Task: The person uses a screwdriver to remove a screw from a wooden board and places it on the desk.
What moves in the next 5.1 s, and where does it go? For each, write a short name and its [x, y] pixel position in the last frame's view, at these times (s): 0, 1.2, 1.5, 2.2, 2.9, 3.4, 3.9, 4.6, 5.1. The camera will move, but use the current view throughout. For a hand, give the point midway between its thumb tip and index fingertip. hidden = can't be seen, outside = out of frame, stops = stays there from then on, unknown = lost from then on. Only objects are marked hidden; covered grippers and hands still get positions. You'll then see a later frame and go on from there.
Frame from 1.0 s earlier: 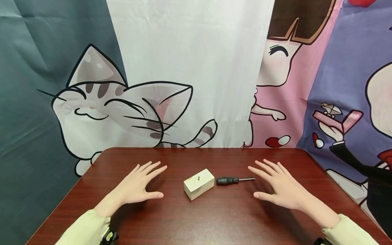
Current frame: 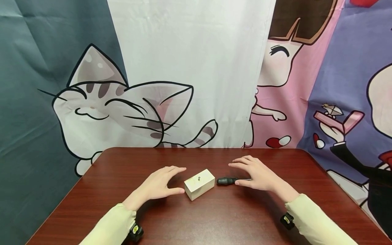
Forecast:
small light wooden block: [200, 184] [200, 184] [200, 184] [201, 185] [204, 188] [204, 189] [205, 190] [209, 194] [210, 195]
black-handled screwdriver: [232, 181] [231, 181] [231, 181] [233, 178] [234, 175] [233, 171] [233, 168] [224, 162] [218, 165]
small metal screw: [199, 178] [199, 178] [199, 178] [200, 179] [203, 183] [203, 183] [204, 185] [208, 188] [210, 189]
left hand: [184, 181] [194, 187] [194, 188] [193, 187] [194, 189] [191, 189] [192, 190] [196, 192] [197, 194]
right hand: [232, 175] [222, 183] [223, 184] [225, 181] [228, 177] [227, 171] [227, 164] [224, 152] [219, 156]

